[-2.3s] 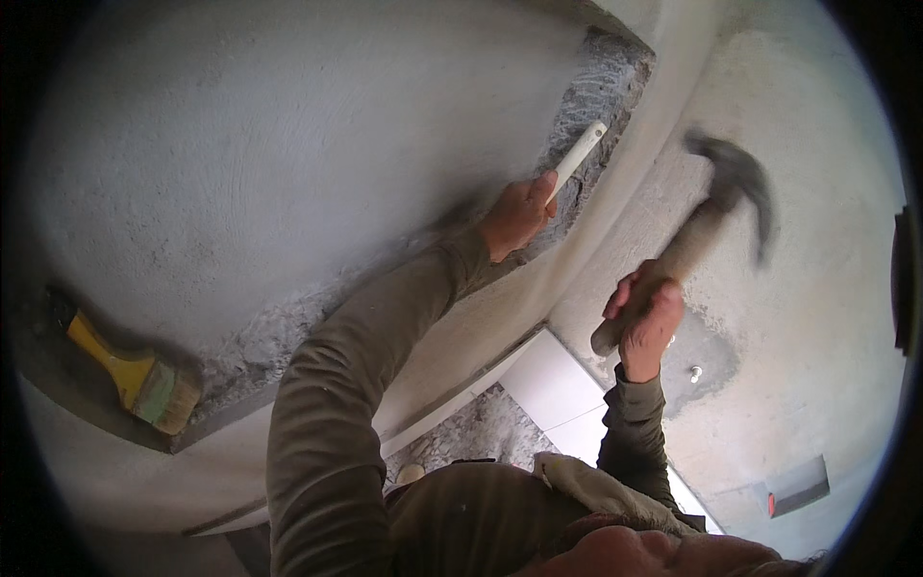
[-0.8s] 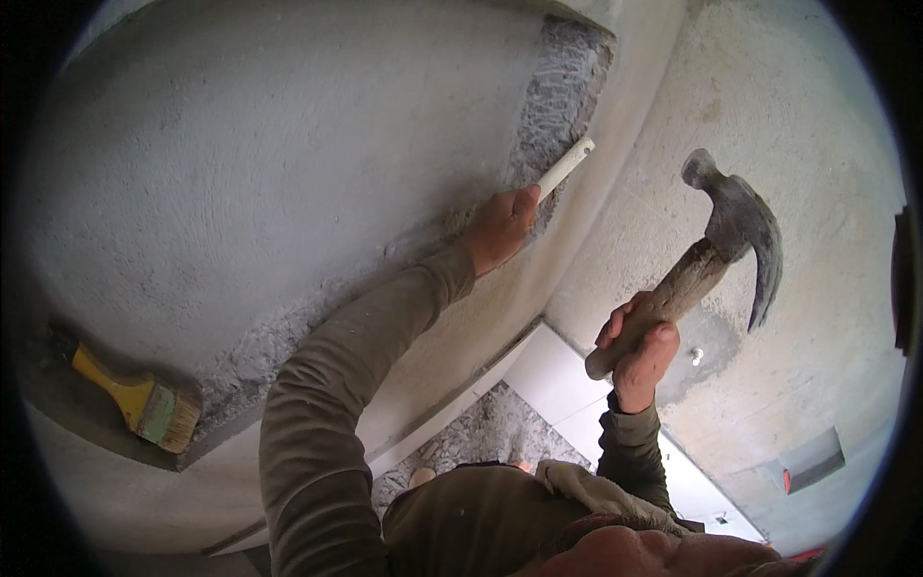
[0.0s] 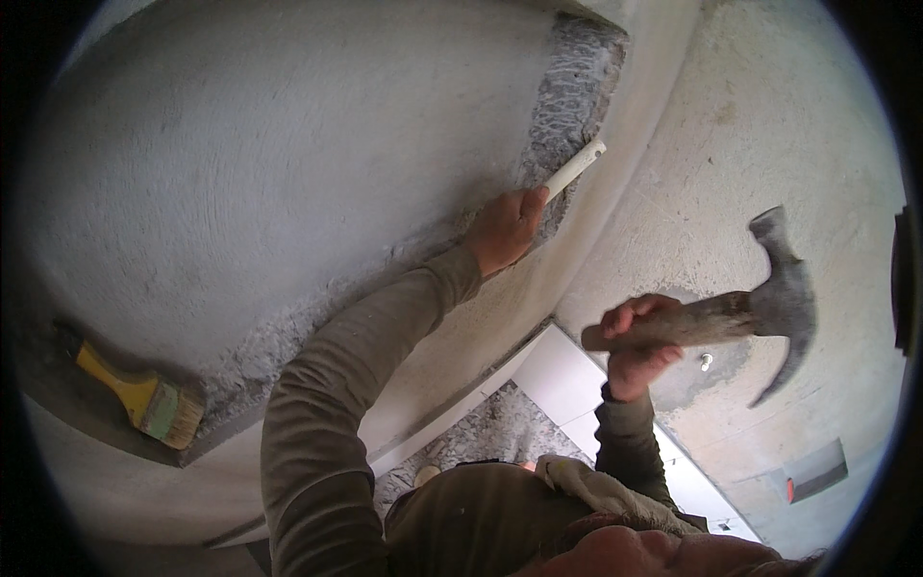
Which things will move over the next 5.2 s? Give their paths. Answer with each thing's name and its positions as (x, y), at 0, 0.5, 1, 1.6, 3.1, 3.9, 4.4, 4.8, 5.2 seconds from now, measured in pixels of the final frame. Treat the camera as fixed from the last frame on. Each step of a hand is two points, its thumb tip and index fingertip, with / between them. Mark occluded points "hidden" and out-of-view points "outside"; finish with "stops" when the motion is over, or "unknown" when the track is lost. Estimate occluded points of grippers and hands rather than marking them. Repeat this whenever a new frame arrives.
claw hammer with wooden handle: (714, 317) (681, 310) (601, 229) (685, 258) (599, 234) (677, 226) (706, 203) (668, 169) (648, 159)
white-handled chisel tool: (561, 177) (555, 179) (550, 178) (552, 178) (546, 177) (526, 163) stops
left hand: (543, 188)/(529, 222) (539, 189)/(528, 219) (536, 190)/(518, 223) (535, 188)/(516, 220) (530, 187)/(519, 216) (515, 162)/(524, 206) (512, 160)/(520, 204) stops
right hand: (658, 327)/(633, 305) (649, 309)/(616, 283) (593, 264)/(573, 284) (658, 297)/(613, 294) (587, 270)/(565, 281) (673, 288)/(622, 284) (680, 287)/(647, 257) (656, 232)/(629, 251) (639, 231)/(627, 241)

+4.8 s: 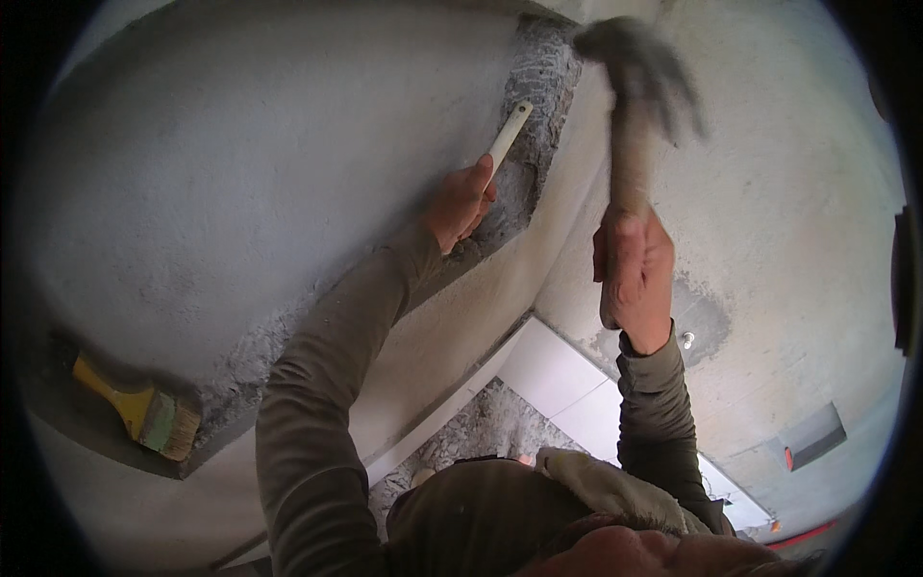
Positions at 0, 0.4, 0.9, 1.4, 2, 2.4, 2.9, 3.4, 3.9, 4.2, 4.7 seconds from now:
claw hammer with wooden handle: (630, 151) (610, 143) (616, 132) (601, 145) (701, 235) (691, 234) (558, 215) (536, 232) (626, 260) (636, 264) (660, 284)
white-handled chisel tool: (496, 154) (492, 152) (491, 152) (491, 151) (515, 176) (505, 171) (501, 172) (495, 165) (508, 164) stops
left hand: (486, 156)/(490, 195) (485, 155)/(485, 195) (485, 151)/(485, 194) (486, 150)/(485, 191) (508, 190)/(487, 208) (500, 183)/(486, 204) (493, 179)/(484, 200) (491, 177)/(483, 194) (499, 177)/(485, 197) stops
right hand: (622, 209)/(599, 231) (605, 209)/(596, 221) (593, 198)/(589, 210) (597, 196)/(592, 210) (684, 298)/(637, 287) (680, 297)/(629, 283) (568, 242)/(551, 268) (551, 259)/(534, 285) (608, 303)/(571, 289) (615, 311)/(574, 289) (624, 308)/(584, 278)

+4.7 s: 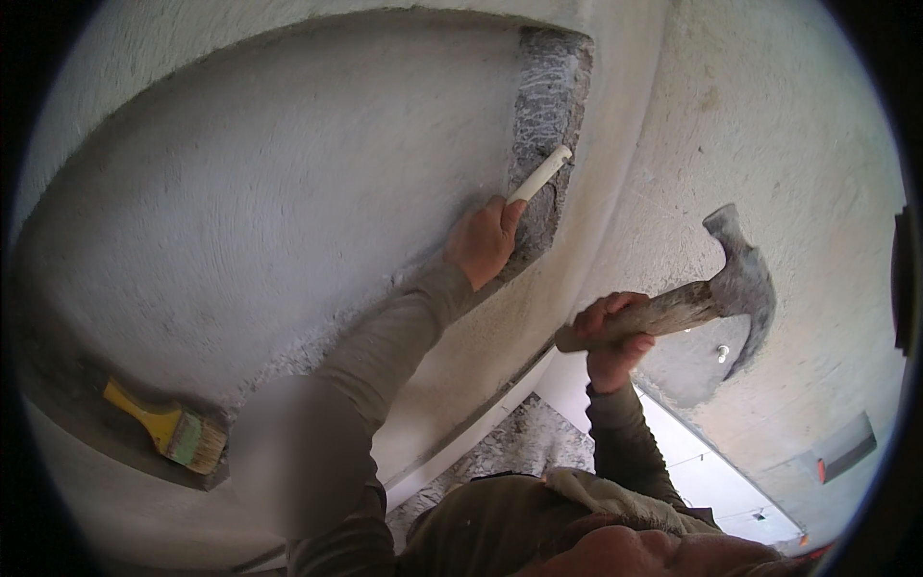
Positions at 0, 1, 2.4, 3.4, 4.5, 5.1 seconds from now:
claw hammer with wooden handle: (684, 306) (583, 242) (670, 296) (703, 325) (611, 251) (640, 263)
left hand: (520, 203)/(501, 223) (509, 201)/(491, 218) (522, 205)/(501, 227) (532, 204)/(521, 221) stops
right hand: (645, 334)/(607, 302) (576, 269)/(550, 283) (657, 348)/(611, 327) (689, 378)/(643, 338) (590, 277)/(583, 284) (631, 305)/(597, 299)

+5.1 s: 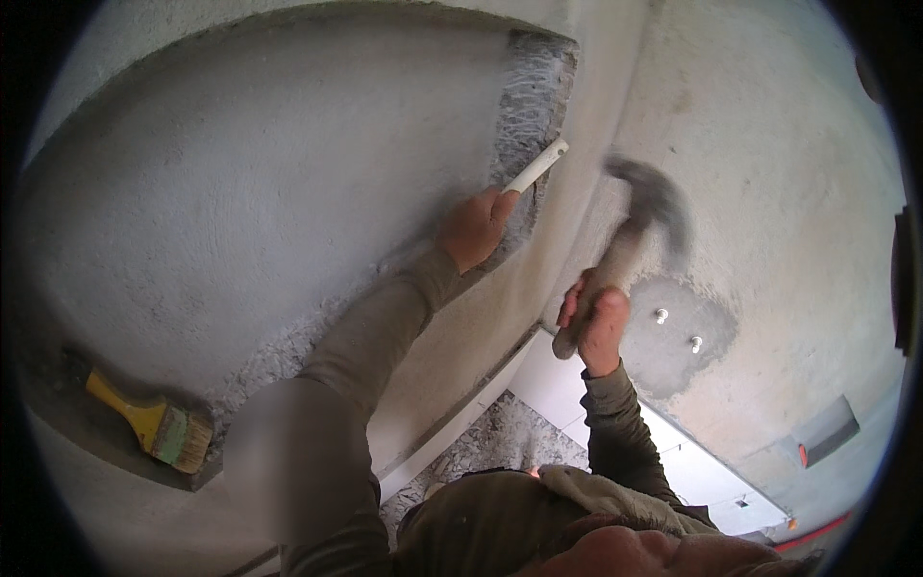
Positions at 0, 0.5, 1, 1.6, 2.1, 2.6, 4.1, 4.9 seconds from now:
claw hammer with wooden handle: (620, 252) (673, 272) (647, 274) (642, 248) (584, 220) (594, 217) (687, 288) (645, 237)
left hand: (513, 195)/(500, 212) (517, 196)/(502, 210) (523, 196)/(505, 216) (515, 179)/(507, 211) stops
right hand: (612, 290)/(579, 287) (638, 283)/(593, 276) (631, 319)/(589, 292) (592, 275)/(583, 267) (585, 253)/(575, 273) (603, 247)/(581, 272) (627, 314)/(608, 289) (633, 269)/(592, 281)

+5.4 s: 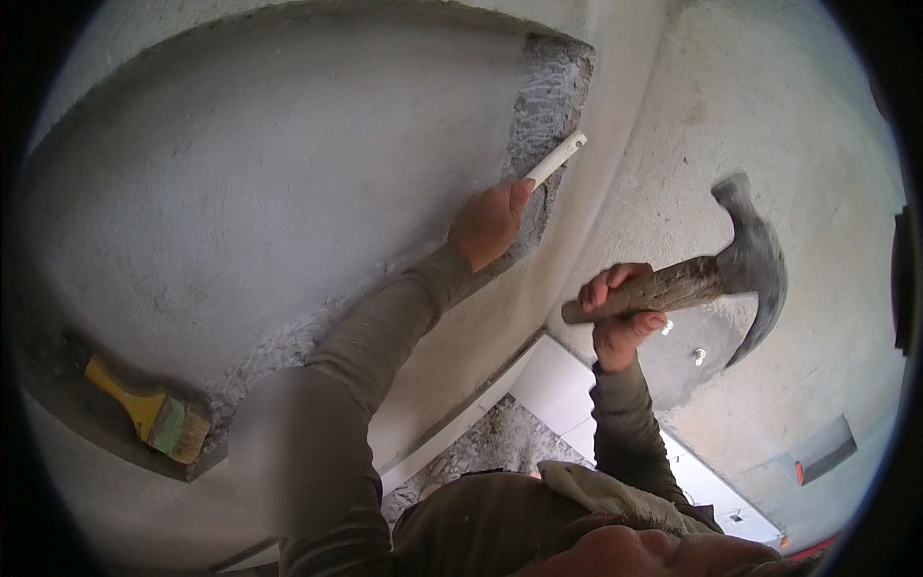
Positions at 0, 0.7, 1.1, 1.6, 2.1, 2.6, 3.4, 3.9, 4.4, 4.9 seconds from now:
claw hammer with wooden handle: (685, 283) (644, 253) (661, 270) (681, 272) (705, 257) (650, 231) (685, 255) (590, 392) hidden hidden
white-handled chisel tool: (541, 172) (534, 176) (537, 162) (544, 165) (548, 161) (542, 162) (543, 161) (531, 164) (520, 167) (511, 162)
left hand: (522, 183)/(513, 202) (523, 194)/(516, 210) (524, 182)/(515, 200) (529, 178)/(520, 204) (529, 173)/(520, 204) (528, 175)/(522, 199) (526, 175)/(521, 194) (518, 177)/(508, 205) (511, 168)/(507, 203) (498, 169)/(499, 205)
right hand: (622, 284)/(597, 281) (639, 284)/(596, 298) (655, 313)/(604, 305) (655, 311)/(615, 292) (654, 268)/(618, 259) (614, 256)/(593, 264) (643, 265)/(604, 260) (597, 403)/(581, 425) (553, 506)/(564, 520) (556, 497)/(566, 511)

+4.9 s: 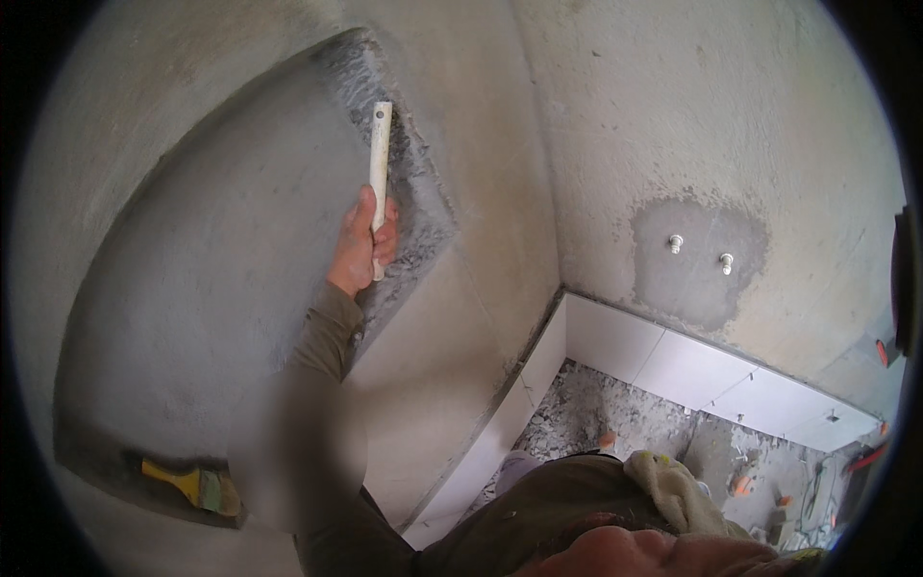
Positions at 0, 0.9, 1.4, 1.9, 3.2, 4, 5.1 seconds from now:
claw hammer with wooden handle: hidden hidden (631, 371) (641, 297) (477, 175) (453, 175) (594, 180)
white-handled chisel tool: (378, 173) (403, 193) (393, 176) (391, 167) (389, 159) (382, 166) (390, 149)
left hand: (364, 189)/(391, 216) (398, 222)/(395, 224) (389, 206)/(392, 216) (385, 196)/(390, 213) (389, 190)/(394, 213) (386, 191)/(390, 212) (383, 176)/(388, 195)
right hand: (626, 459)/(642, 471) (632, 449)/(647, 461) (641, 393)/(639, 413) (650, 359)/(603, 348) (499, 220)/(495, 239) (479, 214)/(485, 233) (564, 276)/(532, 244)

